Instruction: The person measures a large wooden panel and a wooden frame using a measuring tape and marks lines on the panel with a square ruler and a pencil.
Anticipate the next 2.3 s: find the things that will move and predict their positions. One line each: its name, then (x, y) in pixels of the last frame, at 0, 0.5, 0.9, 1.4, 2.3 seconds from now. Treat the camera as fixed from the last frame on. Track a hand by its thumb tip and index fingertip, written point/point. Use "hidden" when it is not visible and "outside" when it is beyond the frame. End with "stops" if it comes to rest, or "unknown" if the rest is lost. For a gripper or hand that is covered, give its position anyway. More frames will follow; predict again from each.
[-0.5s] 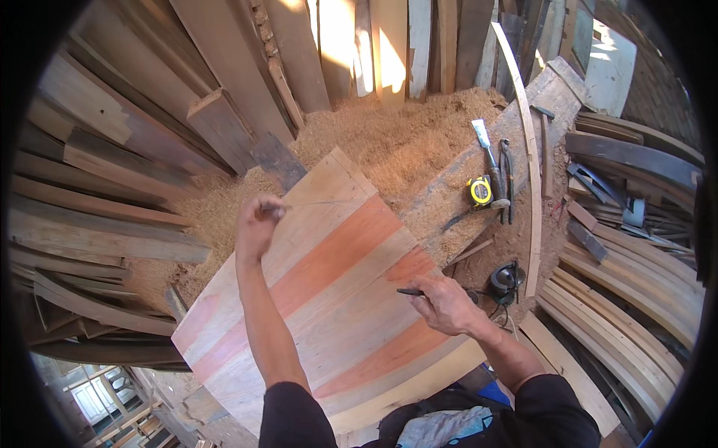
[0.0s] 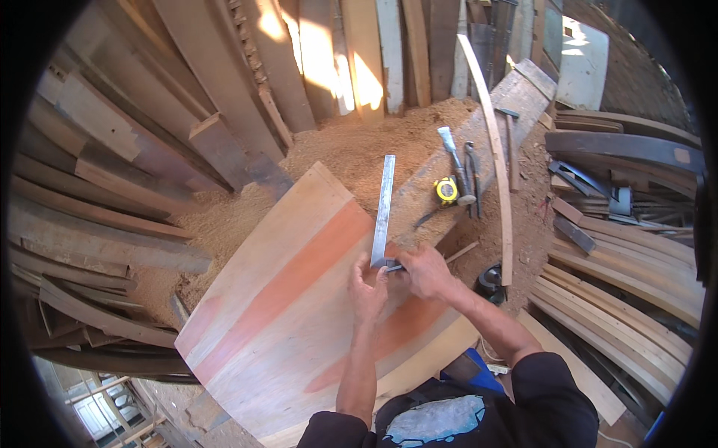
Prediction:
metal try square: (383, 222) (404, 188) stops
black pencil: (396, 268) (455, 227) (515, 215) (507, 232) (469, 335)
long thin wooden strip: (498, 153) (498, 153) (498, 153) (500, 175) (398, 227)
left hand: (385, 268)/(377, 261) (356, 269)/(331, 255) (345, 266)/(327, 252) (341, 263)/(322, 248) (387, 304)/(376, 281)
right hand: (400, 278)/(403, 266) (421, 236)/(422, 220) (505, 218)/(524, 202) (501, 237)/(508, 229) (463, 339)/(467, 327)

